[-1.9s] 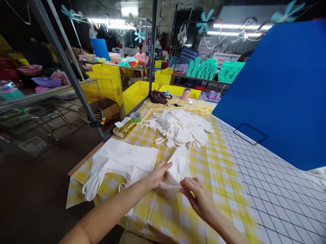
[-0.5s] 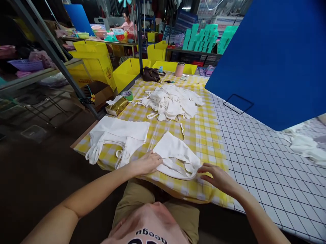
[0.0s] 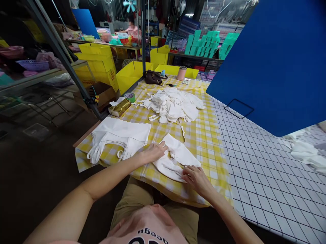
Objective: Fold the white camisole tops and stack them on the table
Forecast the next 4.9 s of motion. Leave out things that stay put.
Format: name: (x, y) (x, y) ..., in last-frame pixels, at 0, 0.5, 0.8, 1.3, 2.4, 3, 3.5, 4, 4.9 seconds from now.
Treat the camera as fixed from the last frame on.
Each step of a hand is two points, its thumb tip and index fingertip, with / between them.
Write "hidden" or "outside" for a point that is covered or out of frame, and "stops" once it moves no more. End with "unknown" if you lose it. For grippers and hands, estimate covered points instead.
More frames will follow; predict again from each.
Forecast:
white camisole top: (177, 157) (180, 161) (178, 165) (211, 172) (179, 169) (201, 149) (272, 166) (211, 183) (183, 153)
left hand: (163, 153)/(167, 151) (165, 168)/(161, 167) (172, 154)/(168, 154) (155, 152)/(153, 148) (170, 144)/(169, 142) (160, 108)/(156, 109) (130, 113)/(113, 100) (156, 141)/(156, 135) (160, 135)/(163, 126)
right hand: (183, 175)/(182, 177) (172, 173)/(169, 164) (189, 168)/(191, 170) unknown

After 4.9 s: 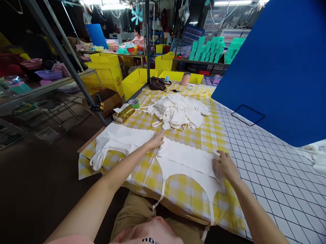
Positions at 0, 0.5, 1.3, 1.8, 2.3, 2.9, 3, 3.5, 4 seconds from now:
left hand: (162, 143)/(166, 133) (163, 161)/(165, 144) (160, 148)/(161, 147) (162, 143)/(162, 144) (178, 154)/(179, 144) (201, 170)/(204, 159) (210, 181)/(211, 166) (213, 186)/(211, 168) (212, 186)/(211, 168)
right hand: (214, 157)/(216, 151) (211, 174)/(214, 167) (226, 172)/(225, 174) (220, 158)/(221, 160) (203, 158)/(204, 151) (221, 231)/(218, 241) (212, 228)/(206, 223) outside unknown

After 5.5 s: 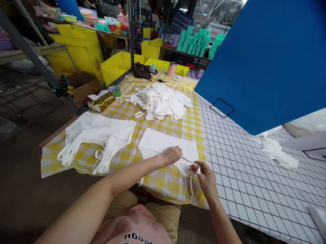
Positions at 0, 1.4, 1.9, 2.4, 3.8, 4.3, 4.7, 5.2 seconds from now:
white camisole top: (169, 148) (168, 148) (169, 147) (169, 147) (169, 151) (167, 152) (162, 151) (165, 150)
left hand: (179, 157)/(178, 158) (181, 155)/(181, 155) (181, 155)/(181, 155) (180, 155)/(179, 156) (149, 168)/(153, 154) (147, 168)/(152, 155) (165, 180)/(173, 171) (163, 169)/(160, 176)
right hand: (193, 164)/(194, 164) (186, 154)/(182, 156) (186, 155)/(183, 157) (183, 155)/(179, 156) (133, 192)/(132, 197) (176, 201)/(178, 212) (171, 172)/(170, 178) (164, 166)/(160, 166)

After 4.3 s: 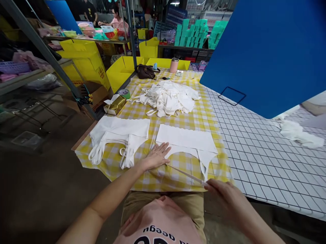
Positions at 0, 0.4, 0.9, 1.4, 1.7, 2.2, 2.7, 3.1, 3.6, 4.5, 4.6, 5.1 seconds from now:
left hand: (168, 161)/(171, 148) (193, 164)/(197, 157) (189, 156)/(185, 163) (185, 154)/(184, 164) (178, 149)/(178, 147) (180, 150)/(180, 152) (174, 149)/(174, 149) (172, 144)/(172, 143) (169, 145)/(171, 142) (167, 146)/(169, 143) stops
right hand: (205, 184)/(207, 194) (196, 158)/(196, 164) (186, 156)/(182, 156) (182, 154)/(180, 154) (183, 149)/(182, 154) (181, 150)/(180, 156) (179, 152)/(177, 153) (171, 152)/(170, 156) (166, 153)/(165, 157) (163, 151)/(163, 156) stops

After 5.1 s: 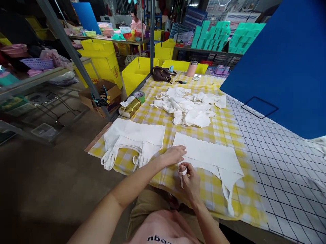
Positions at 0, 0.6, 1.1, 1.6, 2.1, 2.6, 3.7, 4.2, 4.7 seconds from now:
left hand: (183, 158)/(184, 156) (189, 156)/(188, 156) (189, 154)/(189, 155) (191, 153)/(190, 154) (191, 153)/(190, 154) (189, 154)/(191, 156) (184, 150)/(190, 148) (178, 138)/(174, 133) (180, 139)/(179, 136)
right hand: (181, 166)/(179, 169) (197, 156)/(195, 157) (197, 154)/(195, 155) (194, 151)/(192, 152) (198, 155)/(192, 153) (197, 157)/(194, 156) (205, 212)/(196, 203) (234, 154)/(237, 156) unknown

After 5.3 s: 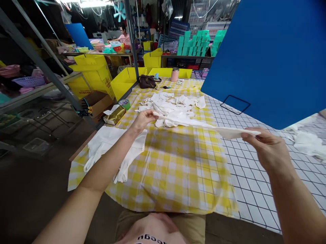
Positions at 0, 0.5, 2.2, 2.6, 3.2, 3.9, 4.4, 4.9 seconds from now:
white camisole top: (196, 125) (184, 171) (154, 125) (103, 141) (121, 143) (123, 142) (117, 141) (117, 141)
white camisole top: (177, 119) (177, 119) (177, 119) (177, 119) (177, 119) (177, 119) (175, 121) (174, 155)
left hand: (159, 119)/(159, 117) (148, 175)/(154, 176) (95, 116)/(100, 116) (71, 121)/(76, 122) (100, 128)/(101, 130) (109, 135)/(109, 130) (139, 140)/(141, 132) (158, 153)/(163, 143)
right hand: (238, 134)/(238, 134) (218, 193)/(213, 191) unknown

